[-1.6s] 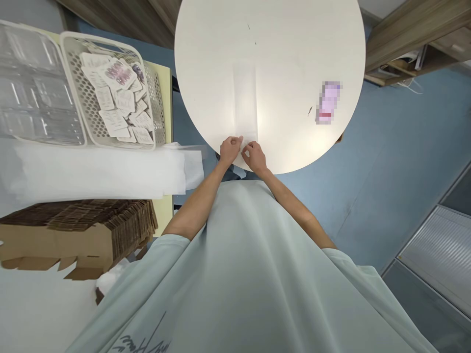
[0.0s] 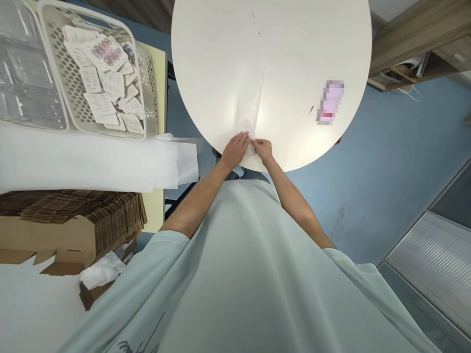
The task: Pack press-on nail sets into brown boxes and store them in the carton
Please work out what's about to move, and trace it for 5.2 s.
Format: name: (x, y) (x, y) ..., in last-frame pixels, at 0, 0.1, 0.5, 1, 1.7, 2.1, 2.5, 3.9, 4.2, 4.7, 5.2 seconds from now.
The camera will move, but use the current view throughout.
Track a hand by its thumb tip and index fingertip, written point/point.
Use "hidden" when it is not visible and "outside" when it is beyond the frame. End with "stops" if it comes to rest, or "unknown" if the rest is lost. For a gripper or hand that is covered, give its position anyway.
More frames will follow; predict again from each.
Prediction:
white foam wrapping sheet: (248, 110) (247, 110) (241, 113) (238, 107) (237, 105) (239, 112) (239, 124) (239, 115) (240, 129) (238, 126) (234, 126)
left hand: (245, 149)/(252, 136) (244, 150)/(251, 137) (243, 155)/(250, 140) (241, 138)/(237, 141) (243, 129)/(245, 126) (244, 143)/(243, 129) (241, 158)/(242, 140) (237, 133)/(242, 118) (239, 151)/(242, 131) (235, 135)/(232, 136) (234, 132)/(231, 132)

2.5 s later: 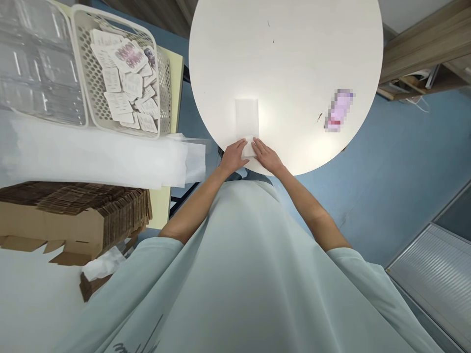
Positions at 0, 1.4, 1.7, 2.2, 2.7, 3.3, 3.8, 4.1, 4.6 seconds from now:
white foam wrapping sheet: (247, 127) (249, 118) (248, 132) (247, 130) (243, 129) (245, 137) (214, 101) stops
left hand: (247, 161)/(250, 143) (246, 136)/(251, 122) (246, 153)/(250, 135) (243, 138)/(240, 139) (242, 135)/(239, 135) (242, 143)/(238, 138) (210, 113)/(209, 102) (209, 111)/(207, 97) (195, 161)/(193, 152)
right hand: (255, 155)/(250, 144) (248, 138)/(247, 122) (247, 151)/(248, 137) (251, 135)/(252, 130) (249, 126)/(246, 122) (249, 145)/(254, 144) (219, 111)/(222, 109) (226, 118)/(225, 113) (242, 145)/(240, 139)

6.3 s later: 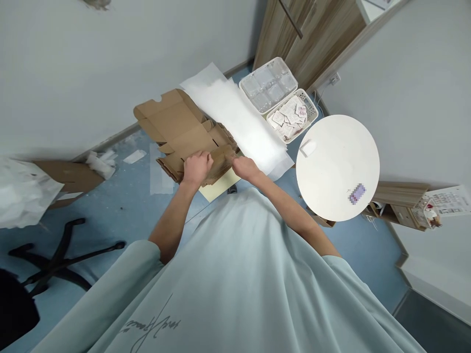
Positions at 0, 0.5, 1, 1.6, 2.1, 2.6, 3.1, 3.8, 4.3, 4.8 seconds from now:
brown cardboard mailer box: (179, 132) (181, 134) (230, 121) (350, 163) (332, 181) (322, 180) stops
left hand: (208, 157)/(209, 160) (210, 160)/(213, 160) (233, 159)/(251, 146) (326, 182)/(336, 183) (317, 194)/(320, 196) (306, 192)/(311, 190) (301, 183)/(303, 178) (301, 182)/(306, 170) (306, 179)/(308, 174) (303, 174)/(305, 170)
right hand: (236, 164)/(226, 155) (238, 167)/(229, 162) (279, 146)/(270, 155) (364, 186)/(355, 195) (340, 198)/(339, 203) (328, 201)/(325, 202) (326, 185)/(331, 178) (310, 193)/(327, 182) stops

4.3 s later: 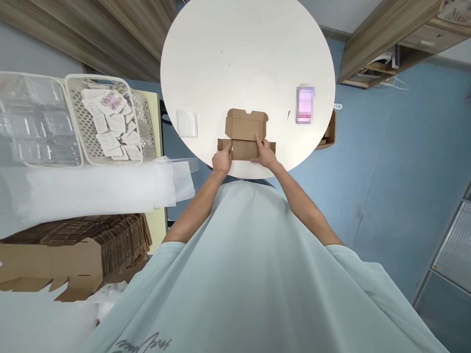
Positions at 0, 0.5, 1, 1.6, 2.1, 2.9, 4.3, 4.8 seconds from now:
left hand: (228, 155)/(230, 143) (221, 153)/(220, 144) (237, 153)/(232, 149) (232, 152)/(232, 152) (230, 153)/(232, 153) (231, 153)/(232, 152) (205, 136)/(201, 136) (194, 131)/(182, 124)
right hand: (250, 161)/(256, 131) (251, 160)/(256, 131) (251, 160)/(256, 131) (251, 163)/(255, 132) (249, 161)/(255, 132) (259, 153)/(261, 156) (259, 145)/(261, 154) (255, 151)/(255, 160)

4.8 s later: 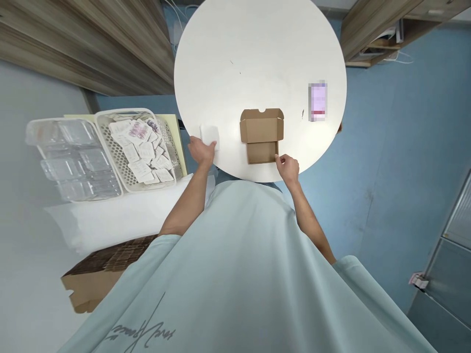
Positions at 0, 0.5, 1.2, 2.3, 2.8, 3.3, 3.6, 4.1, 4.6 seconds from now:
white foam wrapping sheet: (210, 135) (242, 152) (262, 150) (263, 151) (263, 151) (263, 151) hidden hidden hidden
left hand: (214, 143)/(202, 138) (240, 158)/(236, 153) (254, 152)/(252, 149) (248, 131)/(241, 132) (250, 122)/(242, 116) unknown
right hand: (277, 155)/(277, 163) (266, 157)/(265, 145) (268, 149)/(268, 151) (280, 132)/(282, 131) (274, 119)/(278, 114) (280, 120)/(277, 110) (279, 146)/(277, 133) (280, 156)/(276, 150) (279, 160)/(275, 155)

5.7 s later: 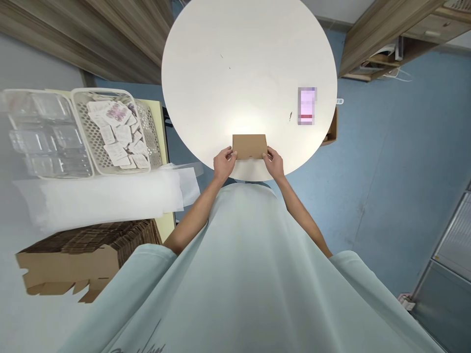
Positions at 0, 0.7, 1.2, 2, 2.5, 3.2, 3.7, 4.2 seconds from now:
brown cardboard mailer box: (249, 147) (251, 151) (251, 150) (252, 159) (253, 164) (262, 167) (284, 198) (312, 205)
left hand: (236, 152)/(237, 150) (238, 149)/(236, 145) (238, 147)/(237, 146) (238, 161)/(238, 160) (242, 172)/(240, 168) (252, 180)/(245, 172) (271, 208)/(265, 199) (299, 213)/(290, 203)
right hand: (262, 150)/(262, 147) (266, 147)/(265, 143) (266, 147)/(264, 145) (265, 160)/(265, 157) (264, 171)/(264, 169) (279, 179)/(278, 168) (299, 213)/(299, 199) (326, 222)/(323, 209)

